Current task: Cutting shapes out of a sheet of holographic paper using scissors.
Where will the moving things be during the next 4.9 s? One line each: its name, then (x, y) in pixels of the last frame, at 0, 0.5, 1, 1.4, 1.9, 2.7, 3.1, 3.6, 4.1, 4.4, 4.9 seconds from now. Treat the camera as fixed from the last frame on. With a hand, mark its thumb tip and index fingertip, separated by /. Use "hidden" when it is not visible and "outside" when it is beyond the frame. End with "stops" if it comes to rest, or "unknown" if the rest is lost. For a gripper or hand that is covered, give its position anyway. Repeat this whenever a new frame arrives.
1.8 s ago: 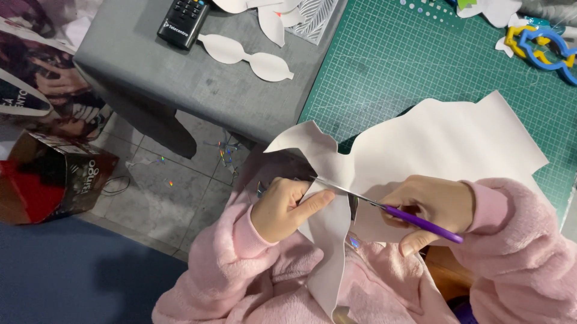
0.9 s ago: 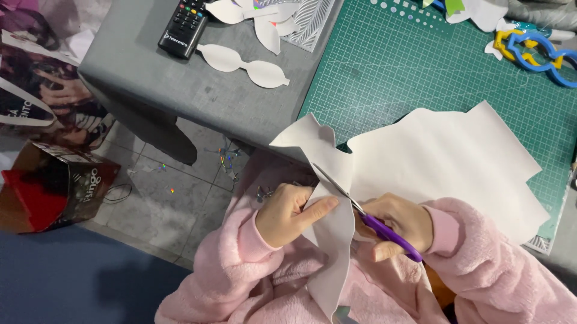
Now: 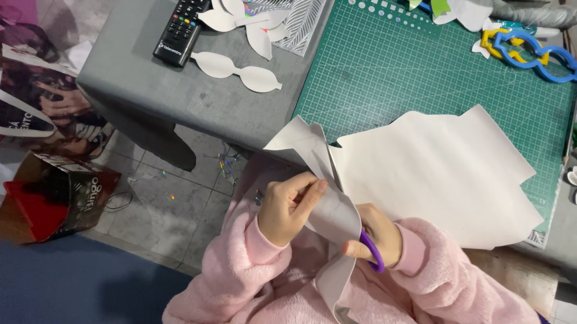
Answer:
purple-handled scissors: (350, 206) (347, 213) (344, 207) (342, 207) (340, 204) (341, 196) (340, 188) (458, 167) (520, 119) outside outside
large white-backed holographic sheet: (438, 176) (437, 179) (445, 181) (446, 181) (444, 184) (443, 184) (445, 185) (412, 174) (424, 183) (468, 112) (507, 93)
white-backed holographic paper strip: (334, 211) (329, 212) (326, 214) (325, 216) (322, 216) (318, 213) (315, 211) (287, 204) (312, 217) (333, 142) (345, 144)
left hand: (324, 185)/(319, 193) (322, 176)/(315, 176) (324, 175)/(322, 187) (323, 177)/(329, 183) (319, 174)/(326, 178) (315, 168)/(315, 182) (315, 165)/(316, 178) (270, 161)/(281, 163) (320, 208)/(312, 196) (327, 126)/(332, 114) (335, 102)/(340, 105)
right hand: (347, 253)/(333, 233) (339, 253)/(328, 234) (328, 249)/(319, 228) (328, 245)/(315, 226) (334, 242)/(328, 231) (344, 228)/(331, 228) (346, 221)/(330, 222) (419, 193)/(434, 169) (482, 150)/(504, 147) outside outside

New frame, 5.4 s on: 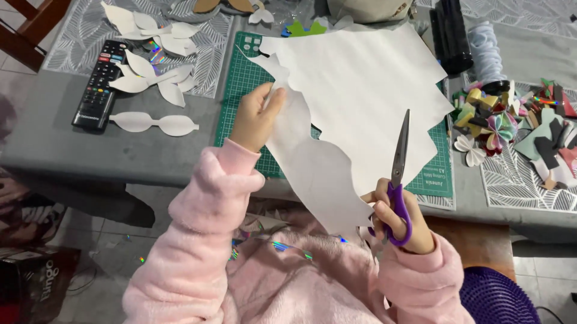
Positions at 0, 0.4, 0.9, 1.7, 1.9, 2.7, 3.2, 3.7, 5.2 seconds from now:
purple-handled scissors: (396, 183) (396, 187) (386, 183) (334, 236) (333, 232) (332, 233) (333, 236) (337, 243) (342, 240)
white-backed holographic paper strip: (307, 157) (322, 145) (305, 145) (298, 153) (300, 153) (301, 157) (303, 161) (305, 162) (313, 168)
left hand: (284, 92)/(285, 101) (261, 99)/(294, 103) (322, 195)/(315, 177) (313, 206)/(297, 171) (314, 209)/(296, 174) (313, 209)/(297, 173) (310, 210)/(303, 178) (309, 214)/(305, 186) (309, 225)/(312, 177)
right hand: (373, 204)/(384, 210) (350, 202)/(374, 206) (341, 198)/(361, 204) (322, 275)/(328, 253) (321, 272)/(326, 249) (322, 274)/(325, 251) (325, 276)/(332, 257) (333, 282)/(344, 264) (345, 285)/(362, 262)

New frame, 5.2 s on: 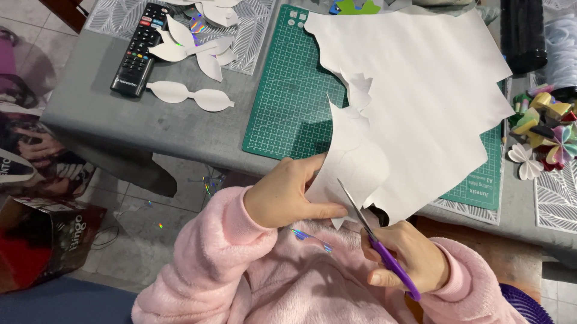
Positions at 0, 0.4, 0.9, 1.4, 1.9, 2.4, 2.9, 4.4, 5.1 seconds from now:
white-backed holographic paper strip: (352, 157) (355, 159) (357, 161) (361, 162) (363, 165) (364, 167) (365, 162) stops
left hand: (342, 216)/(349, 166) (339, 207)/(340, 153) (340, 212)/(341, 152) (342, 215)/(348, 157) (342, 217)/(350, 160) (342, 217)/(353, 163) (341, 208)/(349, 166) (356, 219)/(347, 167) (354, 219)/(345, 169)
right hand: (372, 283)/(389, 261) (375, 276)/(382, 254) (377, 276)/(394, 255) (382, 275)/(391, 251) (381, 275)/(395, 255) (382, 273)/(396, 255) (366, 267)/(374, 255) (348, 250)/(340, 232) (343, 253)/(340, 241)

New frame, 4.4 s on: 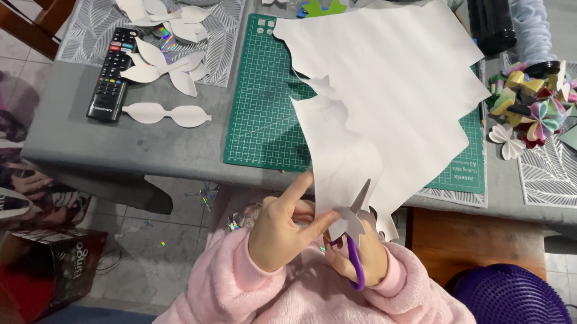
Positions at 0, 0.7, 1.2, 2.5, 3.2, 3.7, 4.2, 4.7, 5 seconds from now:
purple-handled scissors: (350, 232) (349, 231) (346, 230) (353, 236) (355, 227) (357, 229) (361, 232) (363, 229) (367, 228)
white-backed holographic paper strip: (340, 157) (338, 159) (332, 157) (324, 163) (306, 169) (304, 174) (308, 176) stops
left hand: (336, 217)/(321, 167) (335, 217)/(320, 169) (333, 198)/(326, 161) (333, 202)/(322, 167) (341, 205)/(339, 199) (341, 207)/(335, 195) (339, 211)/(335, 191) (339, 213)/(333, 191) (338, 213)/(331, 184)
right hand: (335, 248)/(326, 231) (332, 251)/(328, 240) (333, 256)/(340, 250) (339, 257)/(337, 247) (336, 311)/(335, 299) unknown

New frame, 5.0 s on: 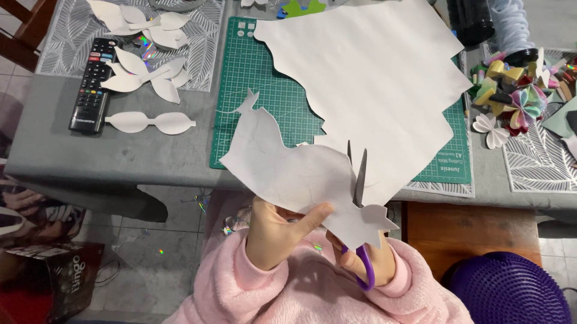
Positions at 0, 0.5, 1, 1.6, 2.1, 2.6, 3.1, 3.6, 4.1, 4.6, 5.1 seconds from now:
white-backed holographic paper strip: (297, 174) (298, 176) (299, 176) (301, 178) (308, 169) (318, 149) (325, 158) (323, 157) (327, 162) (331, 164) (333, 165)
left hand: (328, 209)/(319, 180) (331, 211)/(321, 182) (329, 214)/(324, 186) (331, 216)/(317, 158) (325, 212)/(322, 186) (316, 191)/(292, 140) (313, 198)/(307, 137) (311, 198)/(307, 138) (313, 204)/(309, 142) (318, 208)/(315, 145) (316, 210)/(315, 148)
right hand: (348, 261)/(334, 241) (354, 262)/(331, 235) (358, 262)/(333, 229) (357, 259)/(339, 241) (356, 259)/(342, 242) (342, 258)/(347, 239) (377, 267)/(370, 241) (373, 267)/(371, 241) (375, 271)/(385, 245) stops

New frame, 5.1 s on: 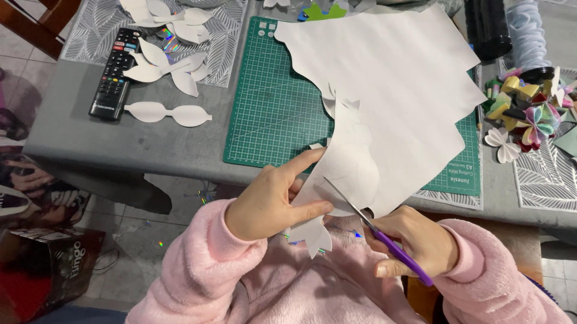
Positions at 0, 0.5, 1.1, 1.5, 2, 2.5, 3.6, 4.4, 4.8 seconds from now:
purple-handled scissors: (372, 228) (365, 230) (344, 233) (346, 237) (347, 235) (347, 234) (344, 230) (347, 225) (352, 223)
left hand: (328, 210)/(329, 150) (329, 207)/(327, 164) (327, 211)/(315, 161) (329, 215)/(317, 159) (331, 215)/(318, 160) (332, 217)/(319, 161) (314, 210)/(319, 210) (311, 204)/(312, 205) (314, 204)/(315, 206)
right hand: (381, 275)/(396, 252) (371, 274)/(386, 256) (337, 271)/(334, 255) (338, 273)/(335, 260) (334, 268)/(332, 250) (335, 267)/(330, 248) (326, 262)/(338, 253) (357, 268)/(355, 253) (363, 267)/(354, 252)

